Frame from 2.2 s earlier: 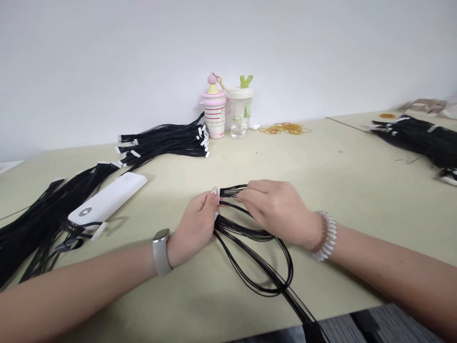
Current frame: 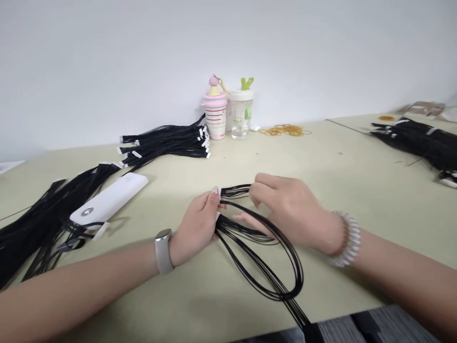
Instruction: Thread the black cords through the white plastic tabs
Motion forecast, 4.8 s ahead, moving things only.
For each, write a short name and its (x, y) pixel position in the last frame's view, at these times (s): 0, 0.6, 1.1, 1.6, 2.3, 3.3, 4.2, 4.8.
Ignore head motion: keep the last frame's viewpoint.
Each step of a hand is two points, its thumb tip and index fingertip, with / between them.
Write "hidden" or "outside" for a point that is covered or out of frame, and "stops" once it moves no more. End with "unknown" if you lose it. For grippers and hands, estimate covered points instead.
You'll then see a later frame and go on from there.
right hand: (243, 215)/(260, 211) (233, 228)/(245, 239) (245, 224)/(246, 228) (314, 126)/(310, 116) (245, 196)/(249, 203) (241, 200)/(241, 207) (241, 208)/(251, 197) (239, 223)/(257, 238)

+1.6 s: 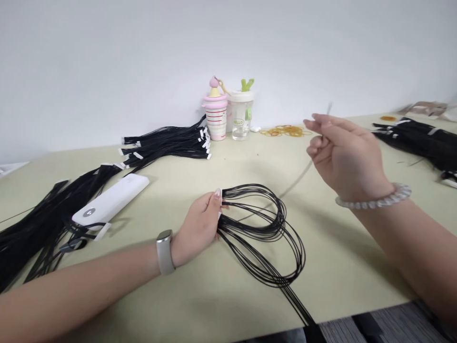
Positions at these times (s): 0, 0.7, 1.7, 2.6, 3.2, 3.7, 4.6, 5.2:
right hand: (313, 127)/(310, 117) (245, 196)/(249, 204) (242, 201)/(242, 208) (241, 209)/(251, 198) (239, 224)/(258, 238) (250, 229)/(254, 239) (249, 196)/(252, 204) (246, 196)/(249, 204)

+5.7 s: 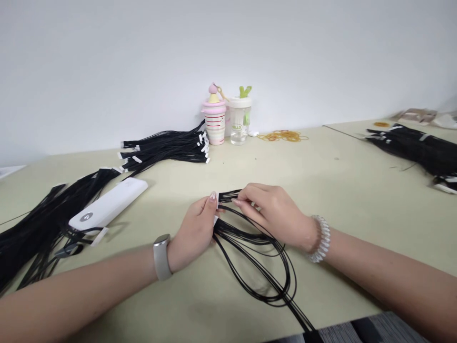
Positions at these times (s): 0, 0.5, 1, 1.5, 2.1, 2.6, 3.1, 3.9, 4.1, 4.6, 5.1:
right hand: (239, 203)/(241, 207) (239, 209)/(244, 210) (240, 211)/(241, 212) (240, 209)/(241, 212) (233, 215)/(234, 212) (235, 208)/(239, 209) (236, 233)/(247, 248) (232, 231)/(237, 240) (232, 231)/(243, 240) (274, 186)/(276, 191) (266, 177)/(265, 176)

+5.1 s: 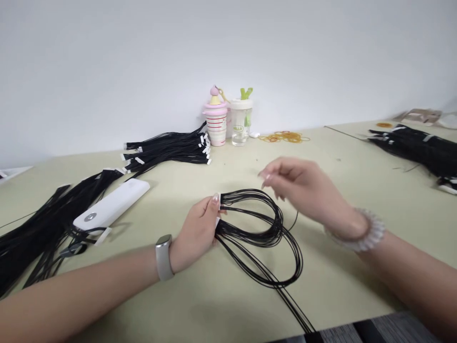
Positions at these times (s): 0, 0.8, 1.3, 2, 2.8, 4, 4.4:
right hand: (268, 177)/(267, 177) (243, 206)/(248, 216) (239, 207)/(241, 216) (251, 238)/(275, 257) (243, 232)/(253, 243) (270, 198)/(270, 206) (265, 178)/(255, 164)

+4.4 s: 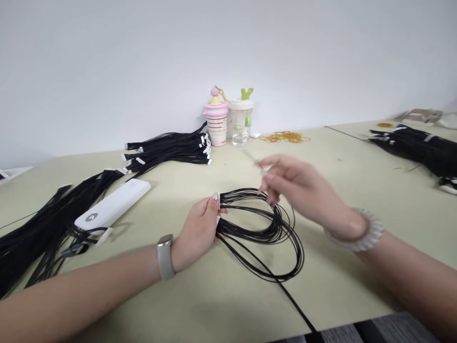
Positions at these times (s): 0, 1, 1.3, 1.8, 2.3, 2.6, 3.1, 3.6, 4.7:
looped black cord bundle with white tabs: (257, 235) (254, 239) (254, 239) (255, 243) (255, 243) stops
right hand: (266, 178)/(256, 163) (248, 207)/(248, 211) (252, 205)/(257, 215) (242, 213)/(249, 217) (241, 212)/(244, 215) (242, 211)/(245, 214) (241, 214)/(248, 217) (237, 216)/(245, 217) (238, 218)/(247, 219)

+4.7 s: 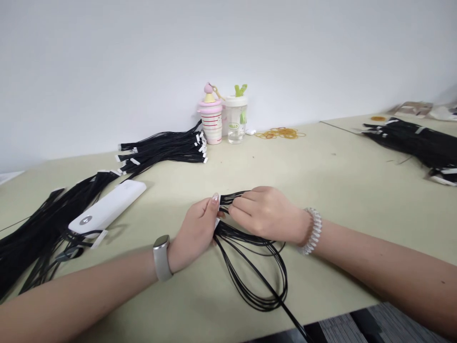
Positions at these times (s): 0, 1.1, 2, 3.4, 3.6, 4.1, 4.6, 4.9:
right hand: (232, 216)/(241, 216) (235, 213)/(241, 215) (230, 236)/(244, 246) (240, 201)/(247, 209) (240, 204)/(246, 212) (239, 204)/(245, 214) (236, 206)/(236, 214) (237, 211)/(248, 224)

